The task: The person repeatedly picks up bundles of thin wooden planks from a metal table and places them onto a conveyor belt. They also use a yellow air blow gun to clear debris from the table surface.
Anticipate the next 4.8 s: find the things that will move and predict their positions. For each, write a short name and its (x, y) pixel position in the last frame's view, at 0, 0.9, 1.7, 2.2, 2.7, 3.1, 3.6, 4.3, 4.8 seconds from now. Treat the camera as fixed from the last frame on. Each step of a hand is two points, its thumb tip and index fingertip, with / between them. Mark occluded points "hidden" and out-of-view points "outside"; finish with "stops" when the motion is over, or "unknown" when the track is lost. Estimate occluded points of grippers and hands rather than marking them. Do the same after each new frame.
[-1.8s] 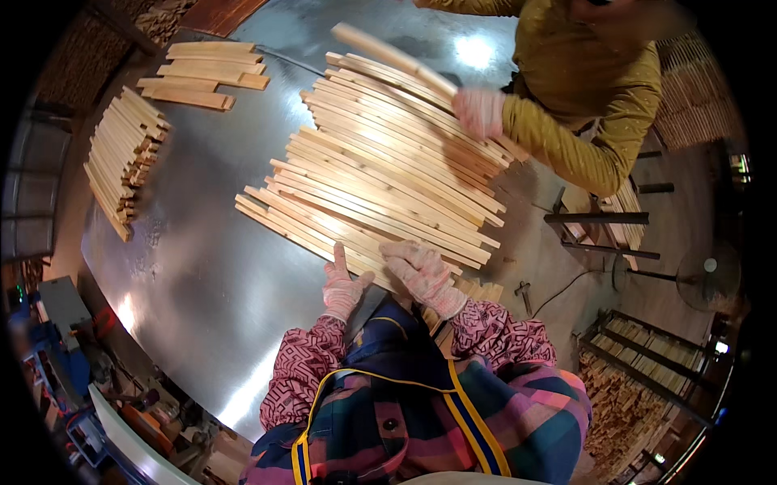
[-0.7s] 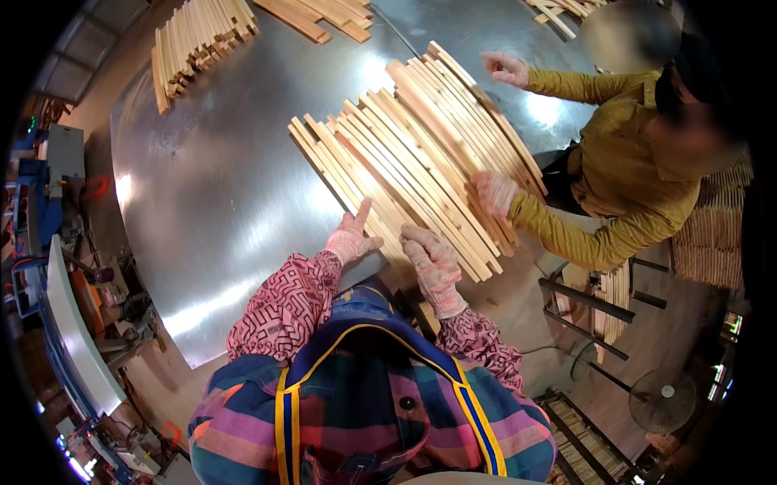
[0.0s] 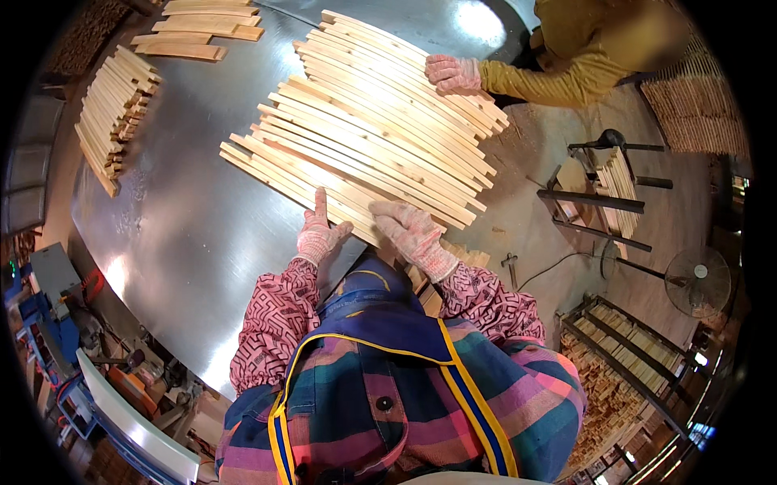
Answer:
large bundle of thin wooden planks: (370, 136) (370, 136) (342, 155) (364, 195) (428, 205) (403, 192) stops
single wooden plank: hidden hidden hidden hidden (337, 248) (308, 270) (337, 281) (317, 249) (281, 254)
left hand: (349, 227)/(315, 190) (352, 229)/(318, 193) (348, 232)/(314, 205) (359, 251)/(308, 234) (373, 274)/(332, 270) (331, 295)/(316, 283) (369, 299)/(345, 294) (376, 287)/(338, 274) (338, 300)/(319, 281)
right hand: (381, 222)/(374, 210) (381, 187)/(376, 173) (432, 77)/(453, 82) (436, 123)/(456, 119) (497, 151)/(503, 132) (455, 253)/(472, 203) (414, 287)/(414, 238) (407, 263)/(420, 216) (383, 325)/(377, 271)

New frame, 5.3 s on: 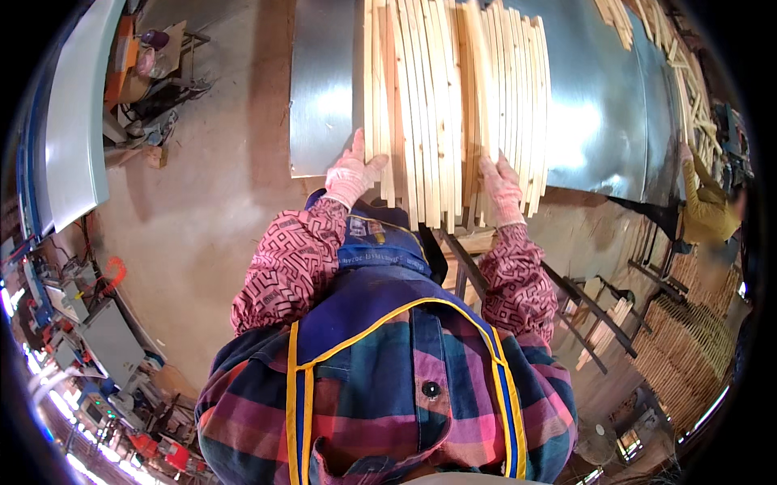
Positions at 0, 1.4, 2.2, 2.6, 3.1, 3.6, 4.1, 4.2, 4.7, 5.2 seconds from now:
large bundle of thin wooden planks: (452, 107) (448, 116) (422, 123) (420, 136) (414, 129) (383, 83) (320, 68) (304, 74) (255, 78) (219, 65)
left hand: (387, 158)/(354, 131) (346, 110)/(334, 90) (330, 104)/(317, 75) (321, 132)/(324, 109) (330, 122)/(321, 97) (303, 118)/(284, 90) (271, 131)/(236, 135) (265, 133)/(228, 148) (373, 87)/(331, 124) (165, 185)/(144, 166)
right hand: (484, 156)/(498, 146) (541, 170)/(548, 162) (514, 170)/(528, 147) (523, 174)/(520, 154) (518, 185)/(508, 173) (493, 92)/(482, 75) (381, 4)/outside outside (215, 24)/(212, 12) outside

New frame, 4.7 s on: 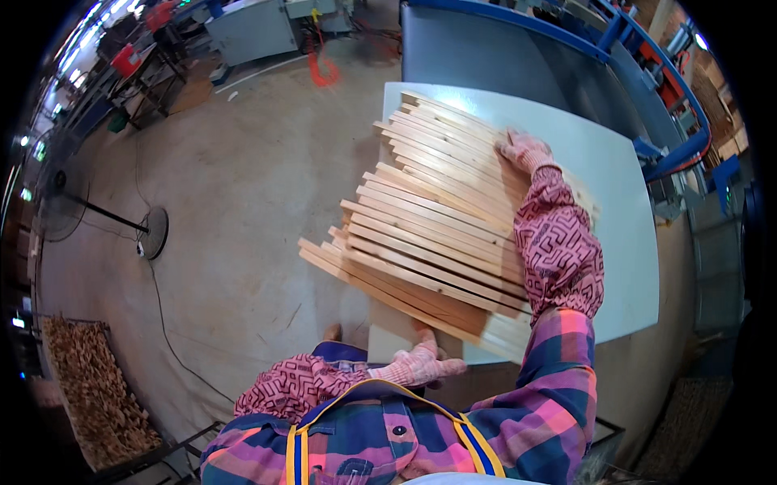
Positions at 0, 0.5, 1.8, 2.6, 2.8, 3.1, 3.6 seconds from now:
large bundle of thin wooden planks: (447, 224) (441, 206) (461, 57) stops
small bundle of wooden planks: hidden hidden (470, 56) (460, 32) (455, 41) (469, 86) (464, 88)
left hand: (461, 362)/(418, 323) (303, 182)/(320, 143) (422, 24)/(428, 17) (444, 29)/(462, 29) (425, 43)/(449, 47) (435, 74)/(457, 66) (435, 80)/(453, 71)
right hand: (497, 143)/(510, 130) (579, 334)/(599, 341) (479, 86)/(506, 90) (449, 30)/(471, 44) (426, 45)/(461, 57) (437, 85)/(472, 111) (444, 91)/(470, 111)

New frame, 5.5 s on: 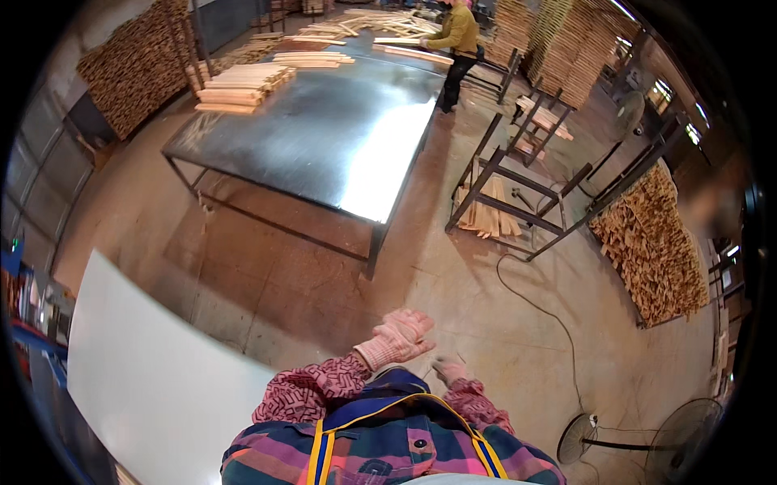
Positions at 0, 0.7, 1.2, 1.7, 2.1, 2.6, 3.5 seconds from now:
pair of thin wooden planks: (415, 55) (415, 55) (415, 55) (415, 55) (415, 55) (408, 54) (303, 147)
left hand: (428, 347)/(424, 325) (462, 215)/(454, 209) (432, 137)/(421, 139) (405, 129)/(397, 135) (426, 104)/(419, 114) (423, 105)/(414, 112) (446, 204)/(445, 222)
right hand: (433, 369)/(433, 367) (478, 219)/(479, 220) (457, 174)/(456, 176) (440, 101)/(439, 103) (437, 66)/(437, 64) (435, 69)/(436, 68) (331, 122)/(338, 148)

